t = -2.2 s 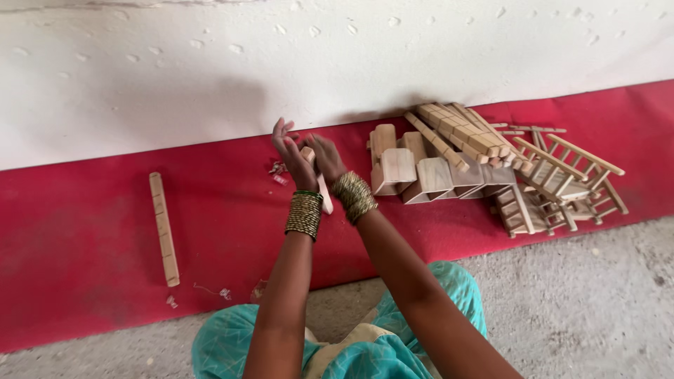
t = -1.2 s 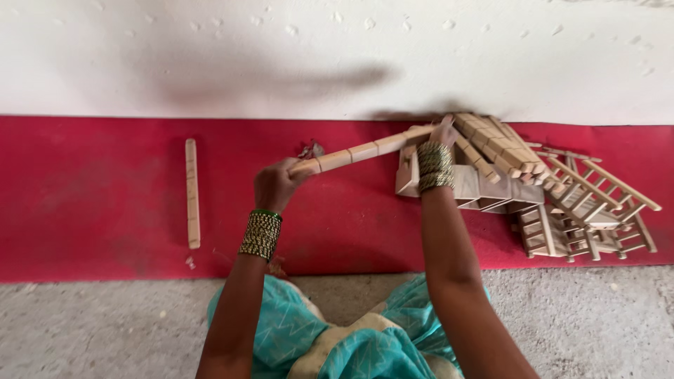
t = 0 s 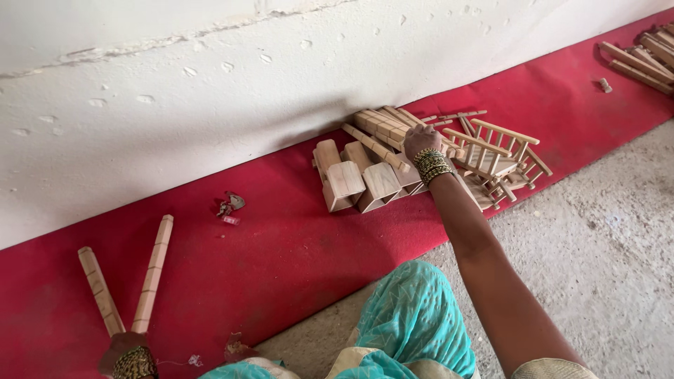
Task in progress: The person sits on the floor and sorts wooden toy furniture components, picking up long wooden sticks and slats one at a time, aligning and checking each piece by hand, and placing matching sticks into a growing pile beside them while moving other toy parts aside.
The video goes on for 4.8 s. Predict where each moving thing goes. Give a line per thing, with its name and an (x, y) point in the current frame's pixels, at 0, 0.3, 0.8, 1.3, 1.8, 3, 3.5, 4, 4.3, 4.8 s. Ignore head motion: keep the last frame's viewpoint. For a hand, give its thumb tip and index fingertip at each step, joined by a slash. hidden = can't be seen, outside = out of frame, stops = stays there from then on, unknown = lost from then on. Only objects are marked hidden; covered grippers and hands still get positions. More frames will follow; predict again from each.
long notched wooden stick: (398, 131) (394, 133) (383, 123) (299, 182) (289, 187) (243, 219) (242, 219) (236, 225) (237, 229) (250, 224)
left hand: (150, 331)/(131, 346) (143, 322)/(121, 347) (162, 283)/(145, 293) (318, 188)/(294, 166) (292, 176)/(287, 165) (210, 183)/(213, 165) (209, 186)/(215, 162) (196, 178)/(204, 181) (198, 172)/(202, 178) (225, 174)/(230, 177)
right hand: (409, 138)/(414, 130) (406, 145)/(410, 141) (404, 123)/(413, 127) (307, 178)/(324, 180) (325, 137)/(320, 145) (236, 214)/(222, 195) (236, 213)/(226, 194) (246, 223)/(234, 210) (259, 224)/(241, 217) (266, 206)/(253, 221)

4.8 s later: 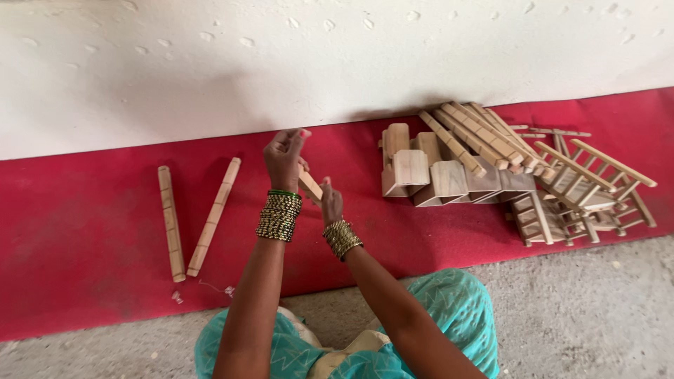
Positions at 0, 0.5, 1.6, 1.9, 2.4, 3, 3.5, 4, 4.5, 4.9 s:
long notched wooden stick: (310, 185) (309, 190) (285, 167) (256, 132) (318, 170) (361, 171) (355, 178) (332, 178) (341, 182) (342, 187)
small piece of sandpaper: hidden hidden hidden hidden (359, 128) (366, 121) (360, 104) (351, 120) (341, 139) (345, 142)
left hand: (301, 131)/(304, 135) (302, 137)/(307, 139) (209, 101)/(221, 101) (278, 119)/(276, 122) (322, 154)/(326, 152) (362, 182)/(355, 159) (350, 171)/(357, 167) (328, 168)/(339, 164) (336, 174)/(344, 162) (338, 178)/(346, 168)
right hand: (328, 173)/(311, 184) (331, 178)/(310, 191) (337, 192)/(349, 188) (319, 183)/(329, 182) (348, 117)/(345, 120) (368, 85)/(391, 70) (354, 112)/(380, 90) (368, 116)/(359, 126) (338, 142)/(352, 127) (338, 142)/(354, 126)

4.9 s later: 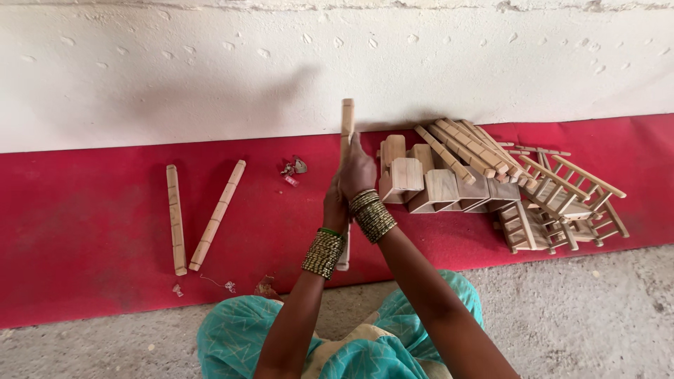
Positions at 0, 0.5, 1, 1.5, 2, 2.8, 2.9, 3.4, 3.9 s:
long notched wooden stick: (345, 184) (337, 183) (328, 184) (258, 190) (195, 225) (200, 233) stops
long notched wooden stick: (444, 155) (444, 155) (444, 155) (444, 155) (443, 149) (339, 152) (325, 167) (319, 193) (330, 188)
small piece of sandpaper: (349, 145) (325, 174) (328, 170) (356, 198) (369, 191) (390, 181) (378, 193) (355, 205) hidden
left hand: (341, 178)/(348, 170) (325, 171)/(344, 171) (318, 171)/(339, 173) (248, 172)/(256, 170) (208, 234)/(180, 215) (286, 129)/(300, 118) (246, 128)/(263, 110) (282, 165)/(292, 155) (294, 155)/(302, 145)
right hand: (343, 145)/(358, 131) (329, 174)/(326, 171) (347, 180)/(324, 176) (370, 196)/(348, 196) (455, 158)/(455, 161) (389, 190)/(382, 177) (380, 200)/(369, 185) (354, 198)/(349, 200) (319, 188)/(314, 168)

